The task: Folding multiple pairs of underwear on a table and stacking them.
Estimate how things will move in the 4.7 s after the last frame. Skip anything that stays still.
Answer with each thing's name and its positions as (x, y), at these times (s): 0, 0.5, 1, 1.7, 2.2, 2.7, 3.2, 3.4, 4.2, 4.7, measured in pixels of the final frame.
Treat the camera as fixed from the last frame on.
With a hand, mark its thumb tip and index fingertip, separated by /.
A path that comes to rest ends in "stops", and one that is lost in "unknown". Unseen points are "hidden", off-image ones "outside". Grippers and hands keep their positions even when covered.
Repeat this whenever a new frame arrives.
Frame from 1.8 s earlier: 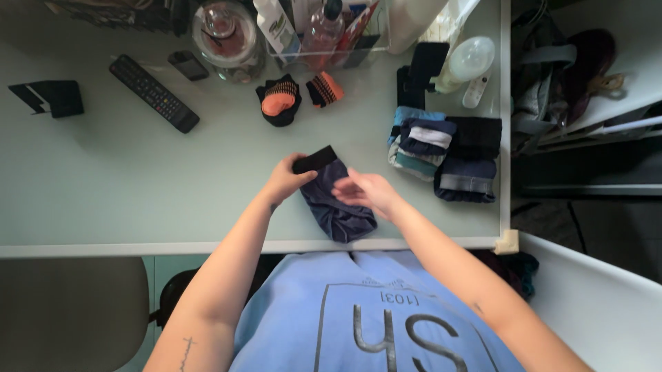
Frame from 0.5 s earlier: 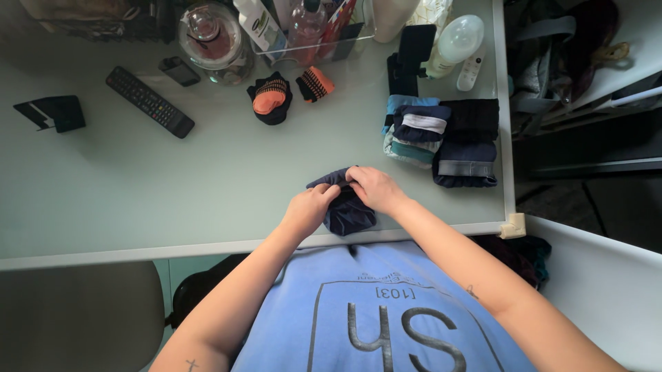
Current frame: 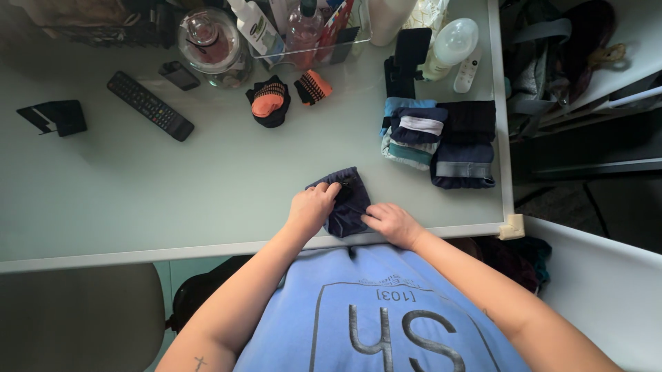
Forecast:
navy underwear with black waistband: (345, 204) (334, 198) (335, 196) (336, 196) (332, 193) (333, 192) (338, 198) (336, 201) (470, 154) (483, 163)
left hand: (330, 200)/(333, 190) (324, 204)/(328, 192) (322, 198)/(328, 189) (326, 200)/(327, 193) (323, 200)/(321, 186) (324, 201)/(315, 189) (322, 212)/(327, 198) (324, 223)/(324, 206) (395, 205)/(418, 188) (464, 188)/(492, 155)
right hand: (375, 226)/(364, 218) (342, 185)/(338, 180) (344, 194)/(334, 185) (343, 187)/(339, 183) (345, 183)/(343, 172) (345, 189)/(344, 179) (351, 195)/(342, 187) (348, 210)/(345, 187) (487, 150)/(504, 138) (534, 231)/(540, 224)

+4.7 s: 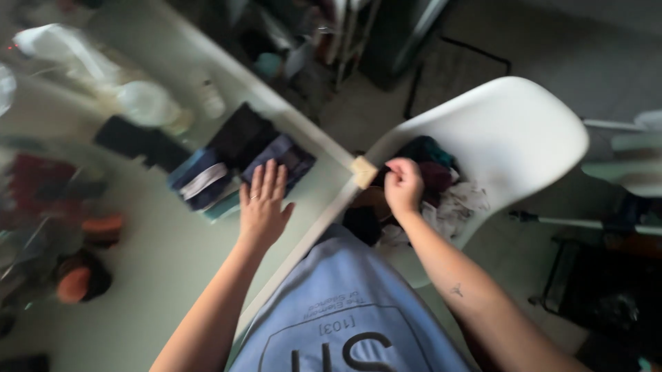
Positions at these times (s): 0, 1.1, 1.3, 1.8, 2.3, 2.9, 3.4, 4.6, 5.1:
maroon briefs with black waistband: (434, 182) (418, 179) (392, 196) (173, 276) (142, 331) (147, 337) (197, 297) (204, 291) (215, 296)
left hand: (294, 206)/(282, 167) (380, 190)/(369, 146) (376, 187)/(375, 165) (100, 348)/(92, 331) outside outside (166, 353)/(164, 359) (214, 352)/(205, 349) outside
right hand: (394, 171)/(392, 162) (427, 165)/(422, 166) (375, 165)/(374, 170) (206, 213)/(181, 215) (174, 243)/(146, 241) (215, 274)/(210, 264) (178, 251)/(153, 246) (231, 263)/(232, 259) (241, 263)/(243, 259)

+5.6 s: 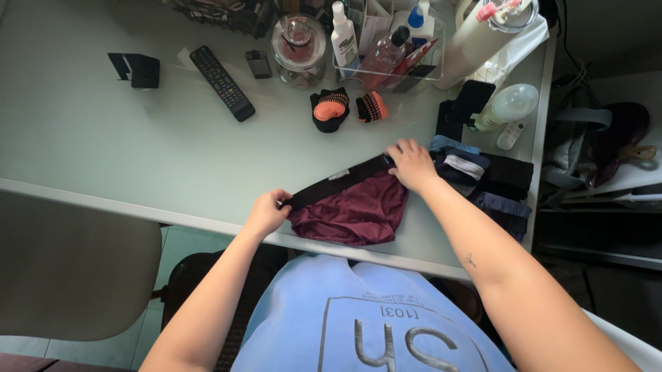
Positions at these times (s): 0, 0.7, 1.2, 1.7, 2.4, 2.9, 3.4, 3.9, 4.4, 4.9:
maroon briefs with black waistband: (349, 205) (345, 177) (365, 193) (358, 188) (366, 194) (378, 187) (374, 190) (364, 203) (366, 206) (372, 212)
left hand: (289, 208)/(290, 199) (255, 182)/(261, 175) (266, 193)/(271, 185) (286, 208)/(296, 196) (296, 209)/(303, 207) (354, 181)/(351, 176) (347, 171)/(339, 167) (337, 168)/(339, 166) (348, 185)/(336, 161) (350, 187)/(341, 168)
right hand: (392, 173)/(388, 155) (435, 162)/(433, 158) (464, 158)/(476, 141) (339, 235)/(337, 228) (389, 247)/(388, 237) (356, 199)/(363, 186) (378, 154)/(401, 142) (357, 202)/(354, 195) (395, 207)/(394, 183) (418, 218)/(409, 214)

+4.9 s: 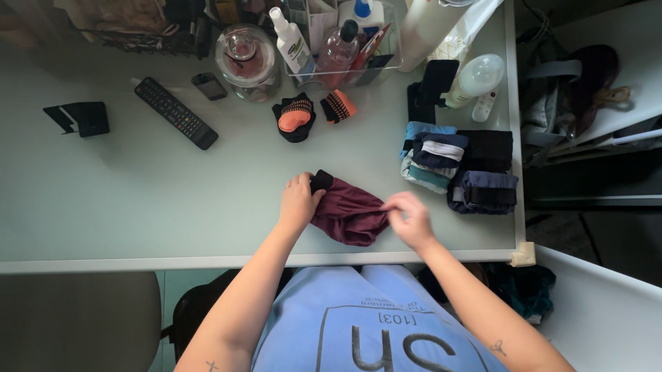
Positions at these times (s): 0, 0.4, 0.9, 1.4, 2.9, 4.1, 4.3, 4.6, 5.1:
maroon briefs with black waistband: (349, 211) (348, 216) (354, 209) (356, 208) (334, 207) (343, 204) (344, 205) (341, 208) (342, 212)
left hand: (322, 191)/(309, 174) (331, 193)/(322, 186) (347, 228)/(346, 201) (340, 212)/(344, 207) (330, 222)/(328, 213) (328, 207)/(328, 199) (326, 211)/(328, 203) (324, 218)/(325, 208) (327, 230)/(328, 214)
right hand: (394, 209)/(385, 206) (359, 163)/(327, 199) (349, 190)/(347, 192) (395, 232)/(377, 223) (348, 206)/(345, 191) (346, 210)/(350, 208) (355, 208)/(360, 199) (357, 210)/(354, 201) (359, 217)/(355, 203)

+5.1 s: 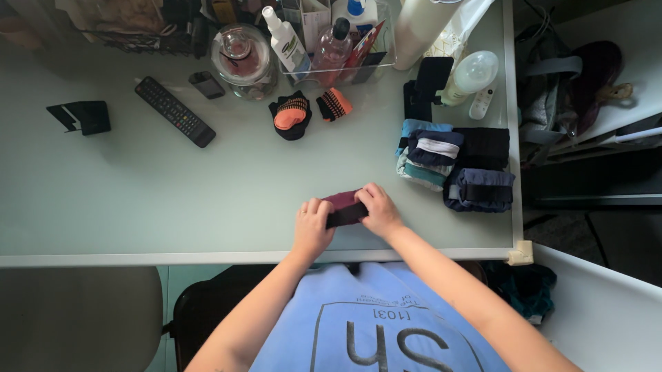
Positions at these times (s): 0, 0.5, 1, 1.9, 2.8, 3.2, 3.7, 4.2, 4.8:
maroon briefs with black waistband: (344, 209) (340, 209) (349, 209) (503, 163) stops
teal briefs with black waistband: (525, 289) (525, 289) (525, 289) (525, 289) (527, 275) (605, 290) (523, 212) (408, 205) (378, 196)
left hand: (330, 226)/(330, 211) (316, 217)/(308, 196) (343, 226)/(333, 205) (436, 229)/(439, 221) (418, 231)/(406, 228) (552, 262)/(564, 246) (482, 173)/(471, 172) (302, 176)/(308, 161) (289, 184)/(282, 189)
right hand: (361, 213)/(356, 200) (374, 208)/(372, 187) (359, 212)/(364, 200) (520, 164)/(564, 154) (516, 286)/(521, 287) (652, 312)/(638, 296) (552, 232)/(547, 216) (511, 183)/(493, 184) (463, 195)/(481, 188)

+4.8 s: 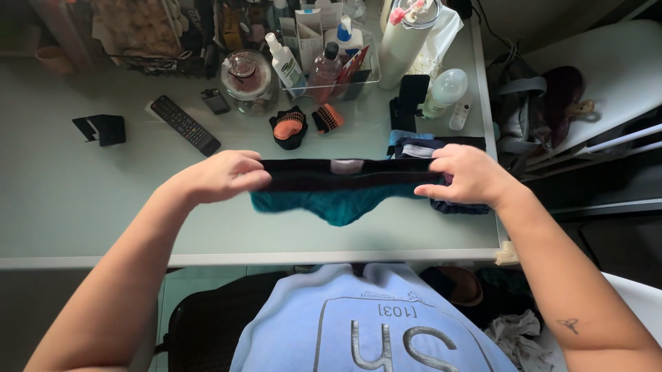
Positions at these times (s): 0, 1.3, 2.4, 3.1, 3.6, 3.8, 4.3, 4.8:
teal briefs with black waistband: (343, 190) (316, 203) (325, 201) (310, 192) (300, 170) (305, 174) (329, 212) (339, 216)
left hand: (265, 180)/(259, 185) (259, 190)/(255, 175) (304, 201)/(297, 174) (302, 173)/(297, 175) (289, 164)/(284, 151) (290, 163)/(303, 161) (312, 191)/(311, 183) (327, 230)/(333, 206)
right hand: (424, 191)/(440, 185) (367, 170)/(365, 152) (325, 170)/(330, 167) (317, 170)/(321, 161) (322, 165)/(321, 145) (326, 184)/(319, 165) (352, 185)/(355, 190) (341, 197)/(344, 184)

